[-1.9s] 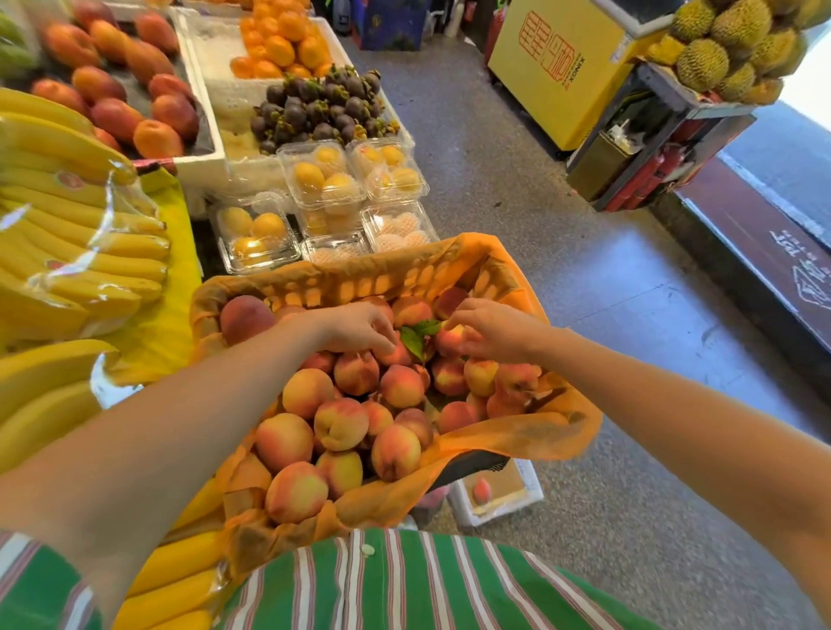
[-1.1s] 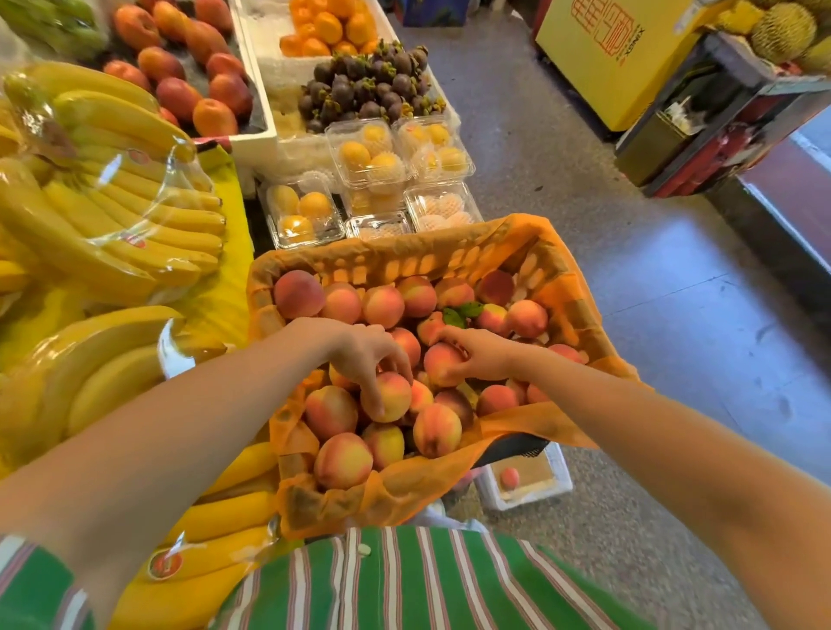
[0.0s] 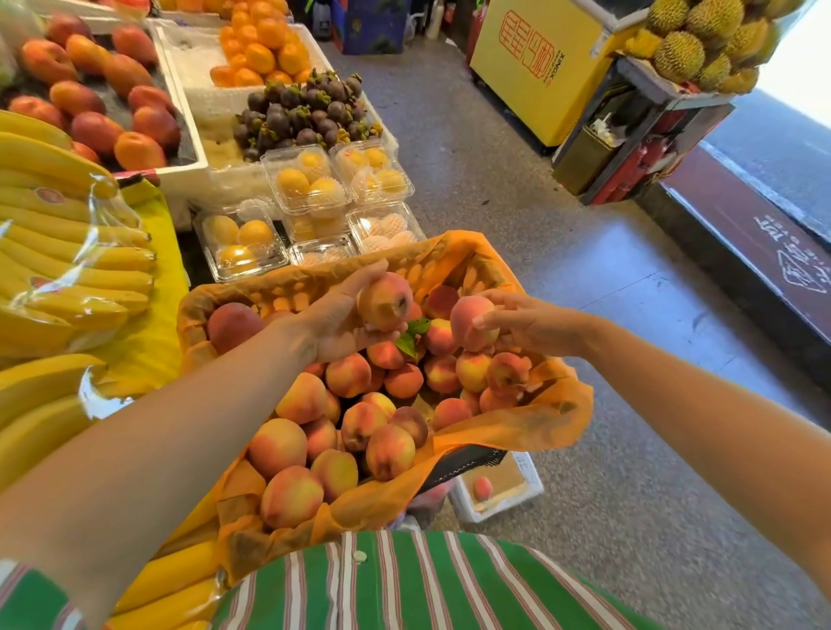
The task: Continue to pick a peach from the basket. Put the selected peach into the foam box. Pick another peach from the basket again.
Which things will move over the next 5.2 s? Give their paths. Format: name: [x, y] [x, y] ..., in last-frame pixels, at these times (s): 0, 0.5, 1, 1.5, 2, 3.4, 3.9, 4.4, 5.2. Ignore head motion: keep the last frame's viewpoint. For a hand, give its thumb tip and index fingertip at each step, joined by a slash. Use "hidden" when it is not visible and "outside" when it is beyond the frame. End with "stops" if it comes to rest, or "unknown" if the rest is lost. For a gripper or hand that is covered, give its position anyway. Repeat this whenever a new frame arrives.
red-yellow blemished peach: [384, 300] [378, 303] [374, 303] [422, 316] [640, 395] [501, 489] stops
pink and yellow peach: [474, 322] [454, 296] [436, 308] stops
left hand: [387, 271]/[405, 301] [374, 270]/[391, 300] [365, 272]/[385, 298] [413, 288]/[422, 317] [610, 411]/[599, 403] [473, 510]/[473, 490] [480, 507]/[479, 492] [561, 493]/[560, 487] [508, 485]/[503, 429]
right hand: [470, 326]/[461, 310] [454, 318]/[450, 278] [435, 308]/[425, 286] [411, 347]/[411, 284] [630, 427]/[642, 377] [499, 497]/[505, 483] [505, 489]/[505, 481] [581, 482]/[573, 476] [548, 447]/[527, 422]

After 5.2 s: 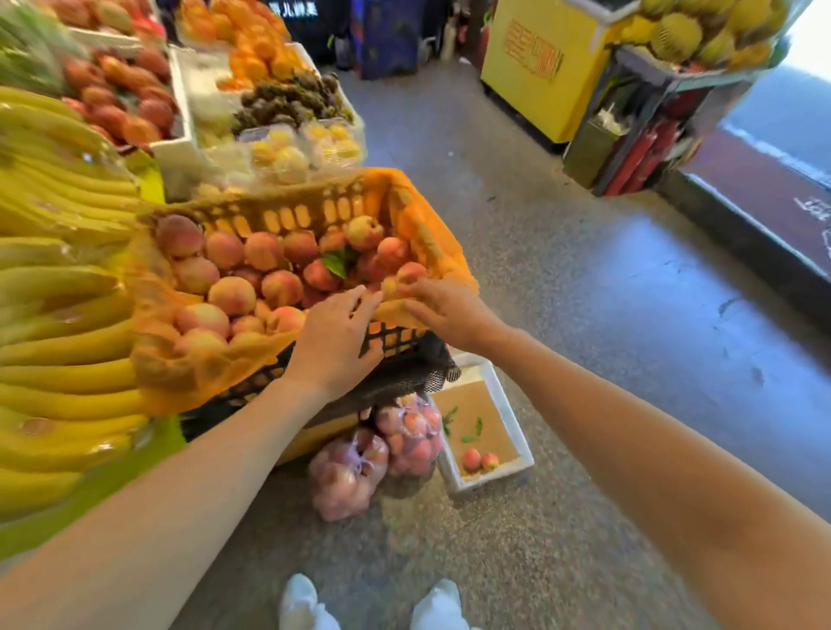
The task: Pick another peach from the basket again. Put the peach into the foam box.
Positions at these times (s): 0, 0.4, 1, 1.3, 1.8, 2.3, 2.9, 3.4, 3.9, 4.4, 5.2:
yellow peach with dark spots: [231, 296] [231, 296] [238, 293] [243, 293] [267, 234] [284, 204] [283, 231] [281, 239] [306, 244] [440, 261] [567, 412]
orange-red peach: [286, 321] [291, 323] [298, 326] [298, 325] [313, 242] [336, 213] [355, 290] [351, 303] [318, 278] hidden hidden
left hand: [378, 340]/[376, 297] [314, 304]/[327, 300] [241, 302]/[246, 274] [255, 308]/[251, 276] [270, 225]/[281, 231] [284, 183]/[306, 207] [294, 210]/[301, 231] [291, 218]/[294, 240] [312, 218]/[311, 256] [416, 288]/[416, 282] [521, 418]/[521, 407]
right hand: [404, 302]/[403, 296] [384, 277]/[397, 289] [288, 333]/[302, 318] [294, 338]/[303, 316] [314, 236]/[324, 258] [346, 196]/[335, 217] [341, 289]/[352, 282] [344, 291]/[347, 289] [293, 260]/[305, 229] [425, 279]/[445, 253] [554, 419]/[567, 402]

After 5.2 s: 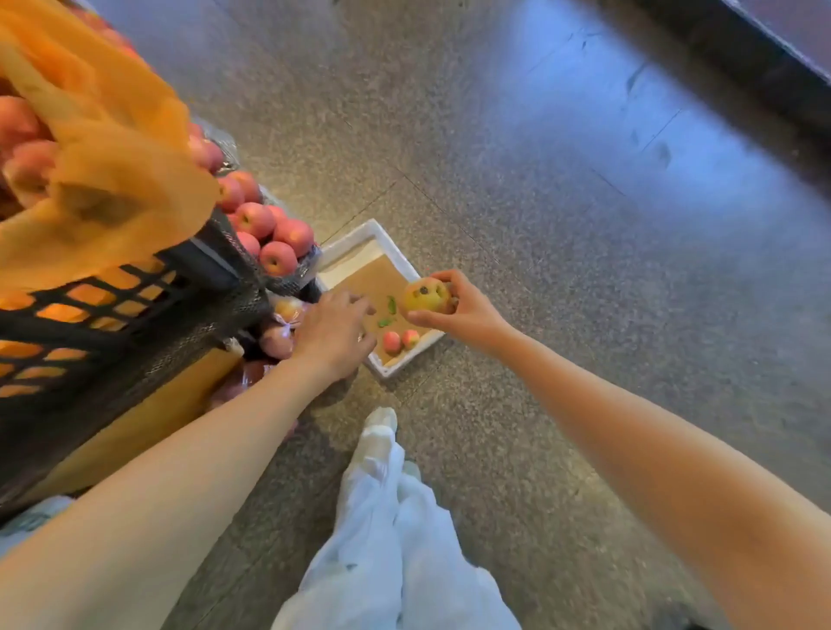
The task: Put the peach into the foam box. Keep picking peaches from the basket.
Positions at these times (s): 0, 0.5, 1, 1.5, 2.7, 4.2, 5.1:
yellow peach with dark spots: [426, 297] [425, 329] [413, 316] stops
left hand: [368, 327]/[371, 308] [385, 349]/[383, 339] [384, 355]/[376, 337] [390, 344]/[390, 335] outside outside outside
right hand: [405, 317]/[425, 283] [416, 336]/[426, 320] [405, 323]/[414, 306] [418, 315]/[416, 312] outside outside outside

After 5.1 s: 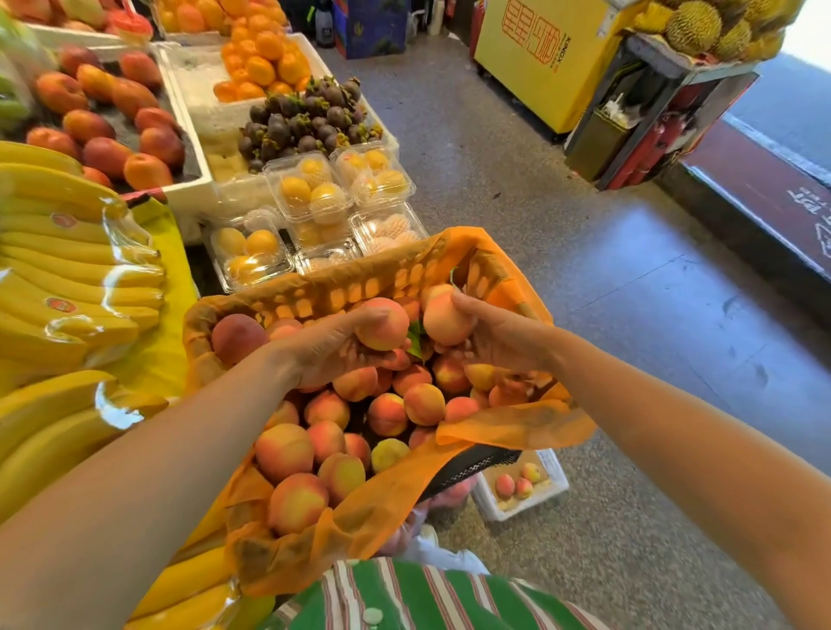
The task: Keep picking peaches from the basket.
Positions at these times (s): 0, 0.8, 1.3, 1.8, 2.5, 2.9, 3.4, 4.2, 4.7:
pink-orange peach: [382, 323] [400, 322] [452, 291] [473, 285] [474, 273] [466, 272] stops
dusky red peach: [448, 316] [460, 388] [434, 365] stops
pale orange peach: [332, 338] [332, 338] [332, 338] [332, 338] [332, 338] [332, 338] [332, 338] [336, 338] [342, 312]
left hand: [396, 321]/[402, 323] [414, 324]/[399, 306] [449, 284]/[443, 295] [437, 305]/[438, 286] [468, 281]/[460, 276] [428, 307]/[429, 287] [341, 327]/[349, 322] [246, 340]/[245, 308] [343, 314]/[345, 315]
right hand: [447, 295]/[428, 321] [461, 390]/[445, 369] [450, 308]/[458, 273] [473, 306]/[466, 260] [466, 297]/[476, 254] [461, 293]/[464, 244] [409, 315]/[399, 279] [333, 362]/[338, 316] [352, 340]/[340, 284]

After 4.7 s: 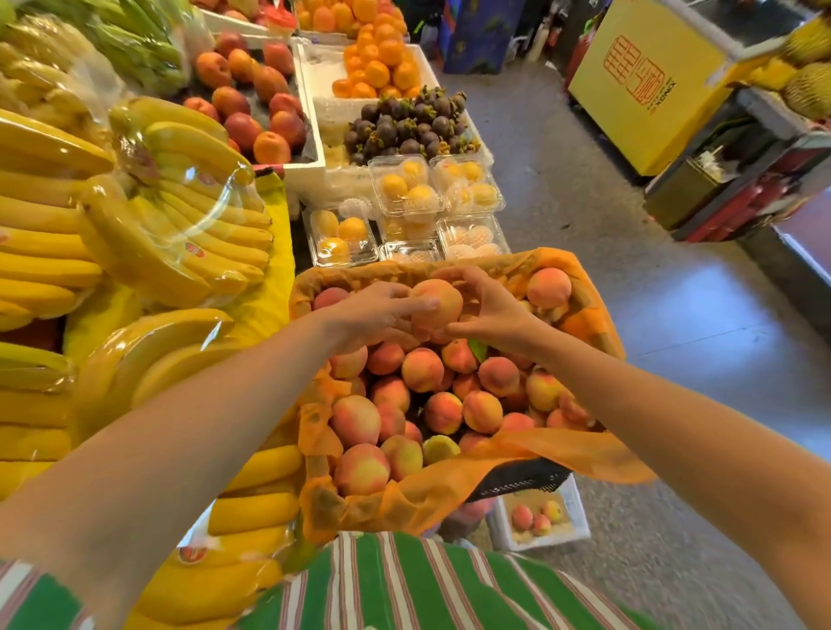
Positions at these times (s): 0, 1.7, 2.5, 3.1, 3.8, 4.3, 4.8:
pale orange peach: [435, 304] [433, 313] [459, 338] [483, 345] [544, 363] [530, 364] [530, 361]
red and yellow-green peach: [422, 369] [490, 339] [533, 395] [530, 404] stops
left hand: [438, 305]/[434, 308] [446, 322]/[442, 297] [468, 341]/[470, 327] [499, 351]/[485, 337] [526, 381]/[500, 368] [481, 389]/[475, 382] [398, 416]/[397, 401]
right hand: [437, 331]/[436, 278] [494, 334]/[472, 330] [539, 415]/[522, 373] [511, 363]/[503, 322] [550, 381]/[521, 341] [524, 367]/[502, 340] [460, 402]/[442, 385]

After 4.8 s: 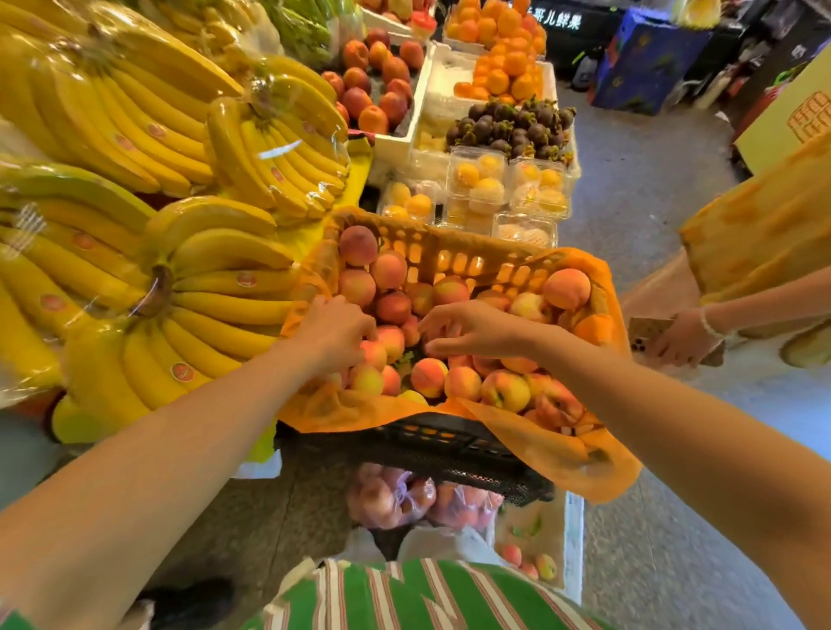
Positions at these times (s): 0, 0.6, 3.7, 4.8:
yellow-green peach: [366, 381] [370, 379] [427, 305] [434, 287]
rosy red peach: hidden hidden [497, 298] [493, 319]
left hand: [371, 342]/[378, 334] [343, 331]/[355, 311] [436, 297]/[443, 296] [426, 264]/[442, 292]
right hand: [425, 346]/[419, 332] [359, 382]/[370, 357] [499, 279]/[482, 288] [471, 309]/[465, 292]

